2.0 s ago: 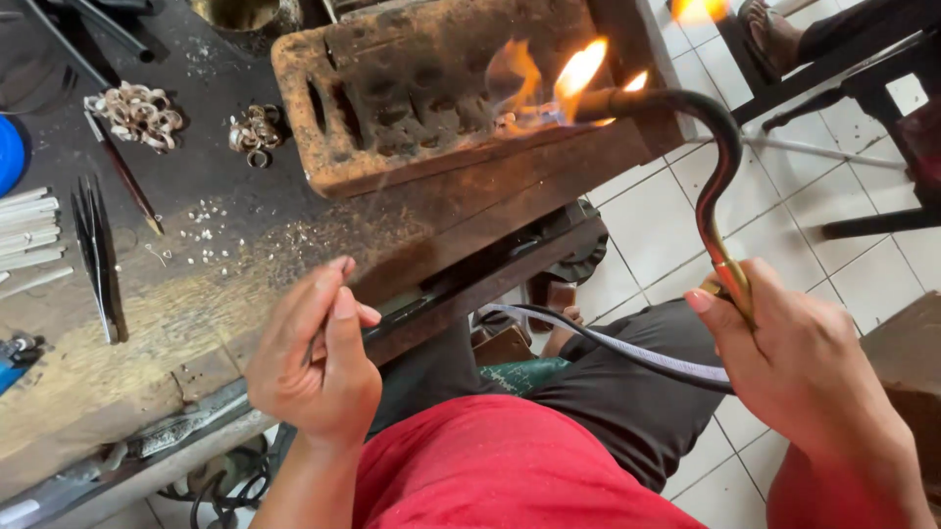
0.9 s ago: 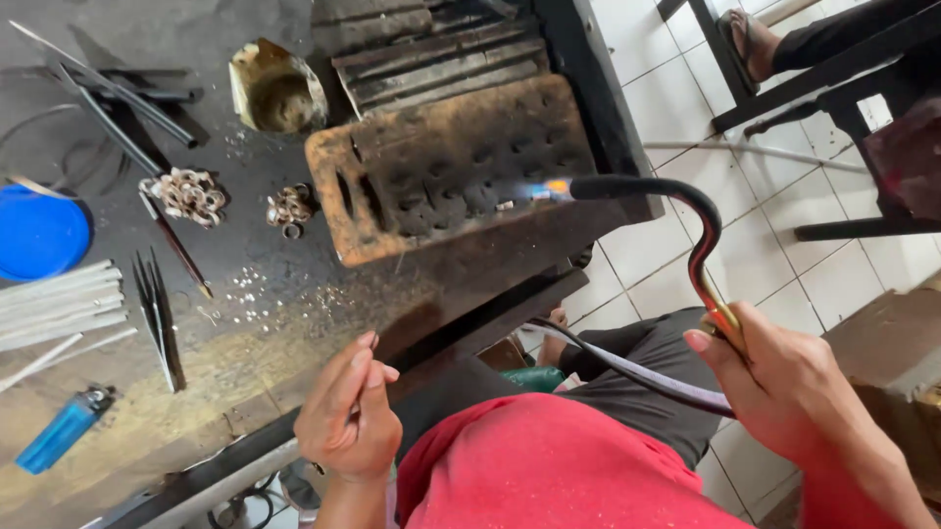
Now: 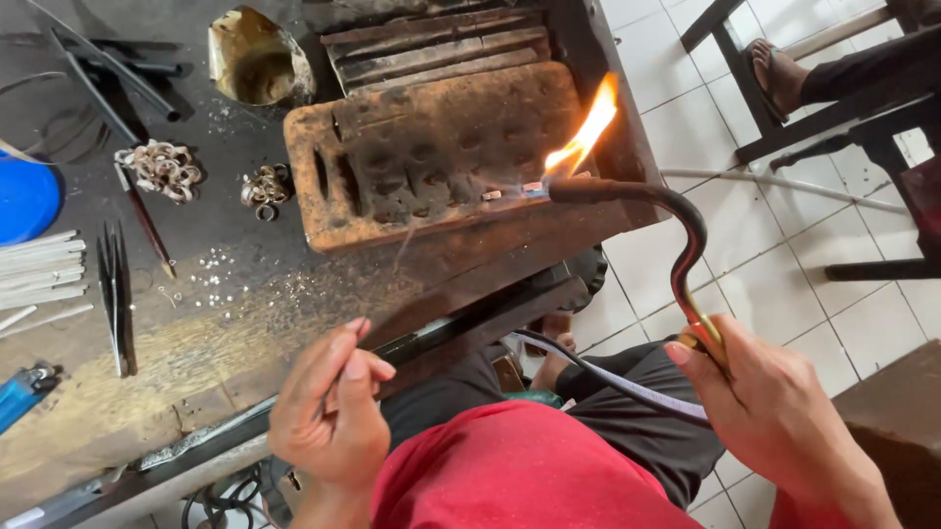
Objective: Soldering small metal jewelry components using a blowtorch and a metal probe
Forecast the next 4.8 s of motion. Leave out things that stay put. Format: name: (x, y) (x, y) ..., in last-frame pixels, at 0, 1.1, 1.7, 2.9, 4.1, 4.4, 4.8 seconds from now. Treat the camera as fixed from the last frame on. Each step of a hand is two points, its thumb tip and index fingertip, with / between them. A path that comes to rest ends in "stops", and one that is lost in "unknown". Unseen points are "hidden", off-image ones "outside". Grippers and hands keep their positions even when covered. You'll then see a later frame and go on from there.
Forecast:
curved gas blowtorch with brass handle: (695, 229) (715, 252) (698, 255) (697, 263) (693, 254) (700, 252) (704, 250)
thin metal probe: (388, 273) (466, 253) (466, 249) (469, 244) (474, 245) (469, 246) (463, 249)
left hand: (352, 354)/(352, 336) (449, 323)/(448, 310) stops
right hand: (680, 354)/(721, 376) (678, 369)/(705, 386) (670, 372)/(711, 394) (671, 371)/(710, 390) (670, 355)/(700, 372) (672, 366)/(700, 386) (671, 369)/(693, 387)

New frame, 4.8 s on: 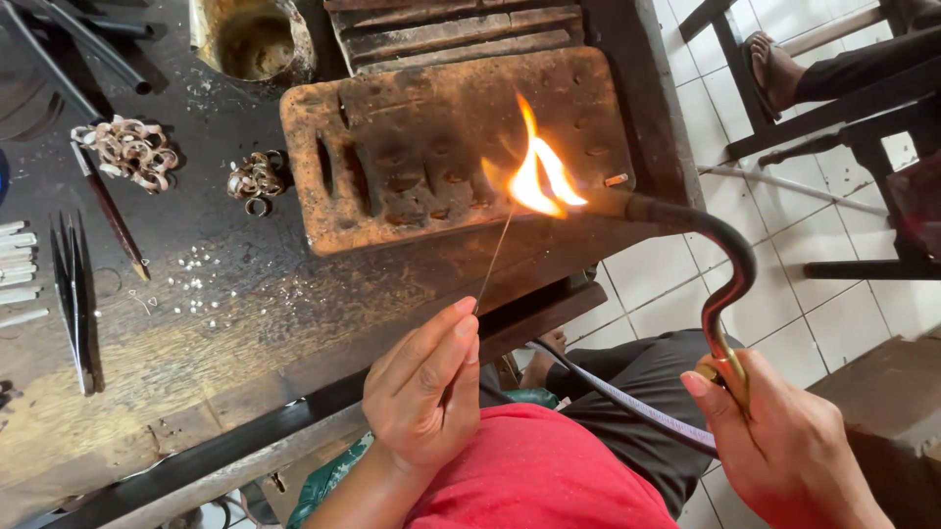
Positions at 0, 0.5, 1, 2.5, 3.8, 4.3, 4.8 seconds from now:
curved gas blowtorch with brass handle: (743, 260) (758, 254) (732, 261) (738, 256) (741, 254) (760, 250) (773, 245)

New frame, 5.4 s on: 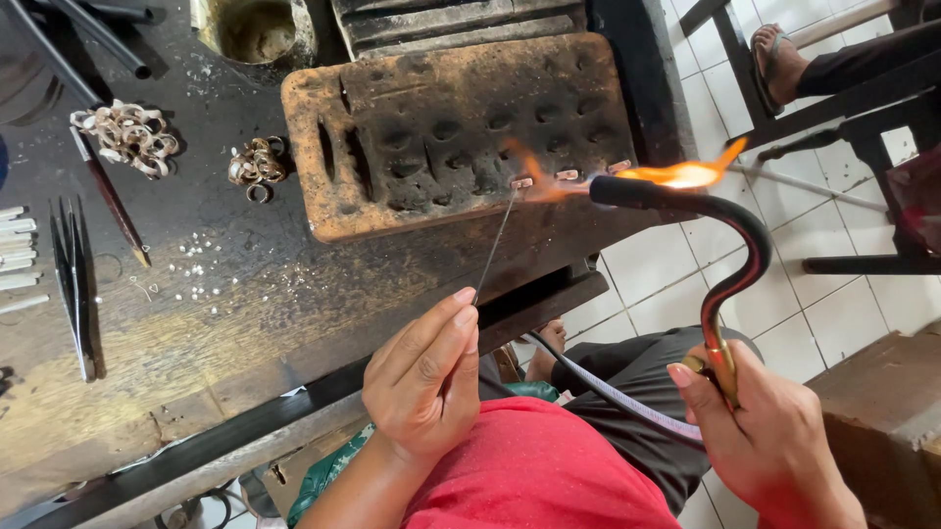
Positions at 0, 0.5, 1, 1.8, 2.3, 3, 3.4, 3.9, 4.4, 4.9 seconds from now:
curved gas blowtorch with brass handle: (759, 242) (809, 235) (761, 246) (758, 247) (771, 242) (758, 246) (756, 246) (762, 246) (764, 243) (773, 245)
right hand: (684, 373)/(707, 396) (703, 371)/(712, 379) (686, 373)/(698, 388) (683, 375)/(697, 391) (689, 373)/(697, 381) (684, 375)/(697, 391) (683, 374)/(694, 386) stops

